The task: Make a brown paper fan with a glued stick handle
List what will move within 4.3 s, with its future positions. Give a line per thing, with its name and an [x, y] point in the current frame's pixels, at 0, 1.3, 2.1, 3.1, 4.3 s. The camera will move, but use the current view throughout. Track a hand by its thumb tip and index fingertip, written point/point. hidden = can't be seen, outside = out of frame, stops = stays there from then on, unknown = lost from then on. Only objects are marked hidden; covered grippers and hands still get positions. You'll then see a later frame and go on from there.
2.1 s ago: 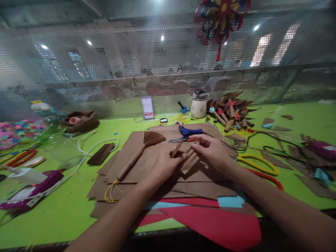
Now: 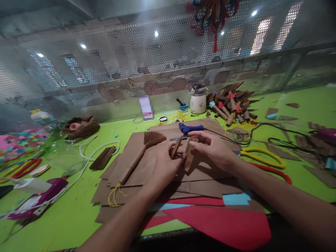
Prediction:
pleated brown paper piece: [176, 148] [178, 147] [178, 149] [161, 141] [166, 142]
pleated brown paper piece: [190, 155] [189, 156] [190, 160] [185, 150] [185, 146]
left hand: [186, 156]/[184, 146] [188, 151]/[190, 152] [191, 155]/[192, 152] [172, 140]/[172, 148] [177, 145]/[177, 155]
right hand: [190, 146]/[188, 137] [191, 146]/[189, 138] [193, 146]/[192, 146] [190, 151]/[187, 149] [185, 153]/[180, 151]

